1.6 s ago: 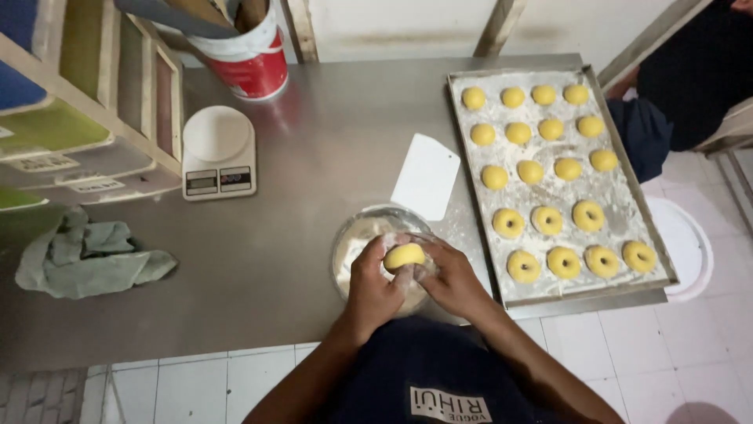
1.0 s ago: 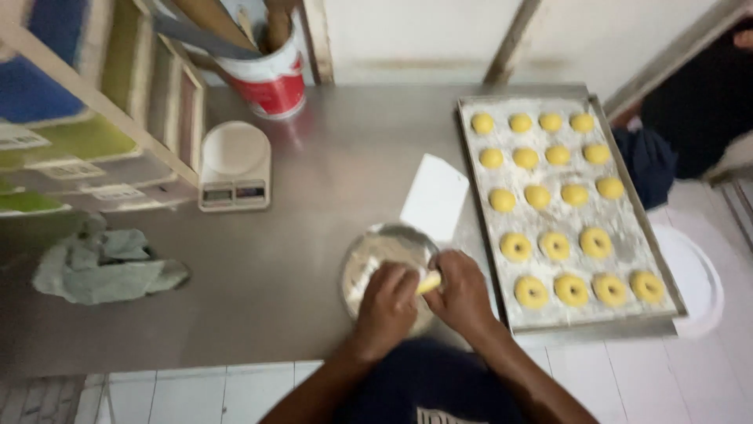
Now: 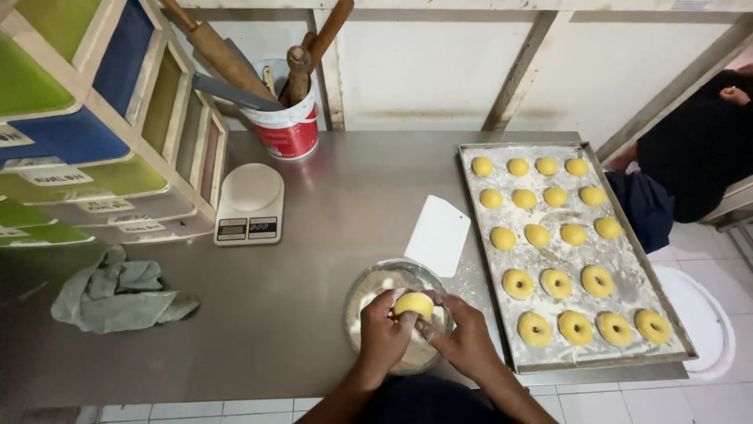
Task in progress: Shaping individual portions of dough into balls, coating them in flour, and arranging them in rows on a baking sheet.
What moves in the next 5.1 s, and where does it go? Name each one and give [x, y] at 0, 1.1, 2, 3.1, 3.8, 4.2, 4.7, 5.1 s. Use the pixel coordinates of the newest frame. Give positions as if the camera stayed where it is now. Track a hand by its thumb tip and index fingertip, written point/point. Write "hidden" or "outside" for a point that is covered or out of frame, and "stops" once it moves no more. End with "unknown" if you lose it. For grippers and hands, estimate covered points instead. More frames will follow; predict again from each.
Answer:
yellow dough ring: [413, 306] [416, 316] [408, 332] [401, 340] [406, 315] [412, 309] [430, 320] [511, 344]
left hand: [406, 312]/[412, 295] [403, 314]/[410, 297] [409, 335]/[401, 310] [398, 324]/[388, 301] [401, 320]/[397, 303] [402, 314]/[397, 293] [421, 324]/[413, 305] [493, 346]/[489, 326]
right hand: [419, 325]/[427, 293] [416, 333]/[417, 319] [421, 337]/[416, 314] [408, 346]/[407, 329] [407, 327]/[407, 303] [414, 323]/[418, 301] [427, 334]/[436, 309] [530, 347]/[520, 336]

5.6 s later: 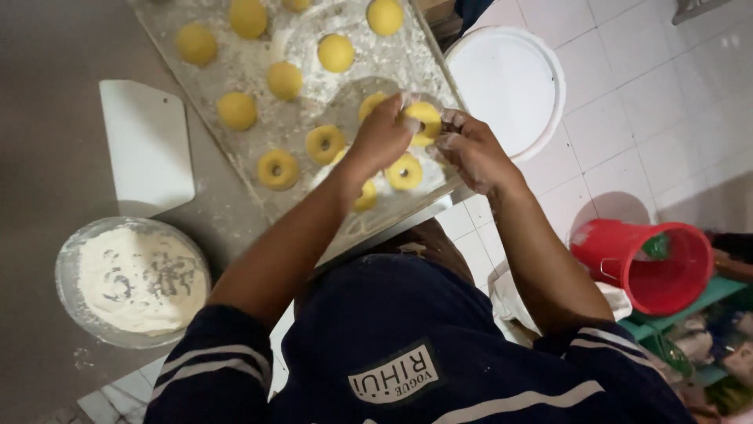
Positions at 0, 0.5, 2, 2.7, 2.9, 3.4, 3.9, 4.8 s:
yellow dough ring: [421, 122] [428, 100] [418, 90] stops
left hand: [419, 124]/[419, 107] [422, 82]/[417, 78] [375, 139]/[368, 129] [272, 218]/[270, 213] [287, 215]/[283, 207] [293, 194]/[284, 185] [304, 212]/[300, 213] [73, 291]/[67, 277]
right hand: [437, 141]/[430, 126] [457, 118]/[443, 96] [430, 117]/[427, 99] [368, 158]/[363, 157] [344, 165]/[332, 161] [351, 170]/[342, 156] [432, 162]/[432, 143] [89, 256]/[66, 267]

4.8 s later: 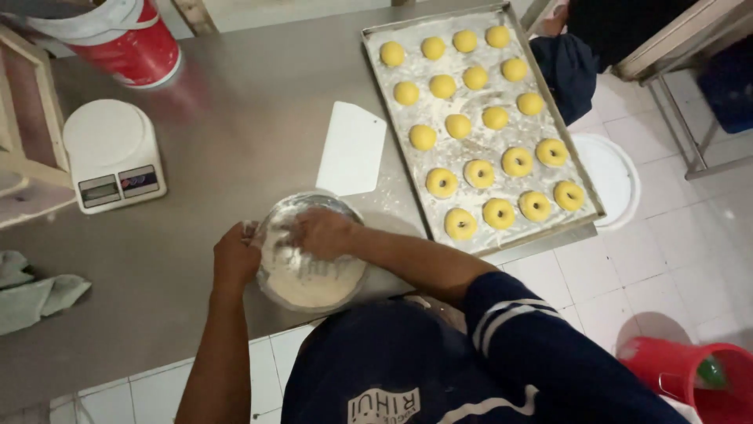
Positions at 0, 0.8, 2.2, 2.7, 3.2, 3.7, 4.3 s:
yellow dough ball: [422, 138] [422, 138] [422, 138] [424, 143] [414, 159] [312, 236] [309, 237]
left hand: [265, 239]/[258, 229] [291, 260]/[287, 261] [242, 243]/[245, 241] [235, 251]/[238, 249] [233, 251]/[235, 249] [230, 266]/[234, 264] [243, 267]/[245, 263]
right hand: [306, 207]/[298, 207] [311, 241]/[293, 226] [434, 135]/[438, 113] [428, 150]/[428, 137] [422, 156]/[428, 153] [332, 222]/[319, 203] [334, 250]/[322, 236]

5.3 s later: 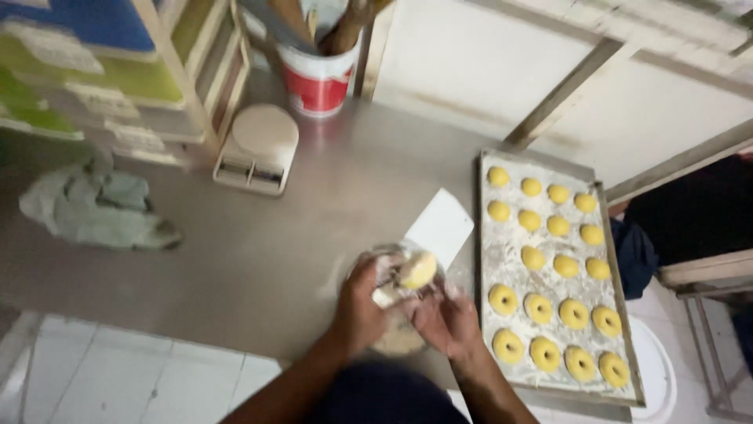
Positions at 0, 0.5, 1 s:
yellow dough ball: [418, 271] [411, 274] [417, 291]
left hand: [418, 296]/[396, 260] [414, 287]/[419, 265] [420, 307]/[419, 286]
right hand: [444, 284]/[431, 279] [420, 294]/[419, 280] [435, 319]/[427, 298]

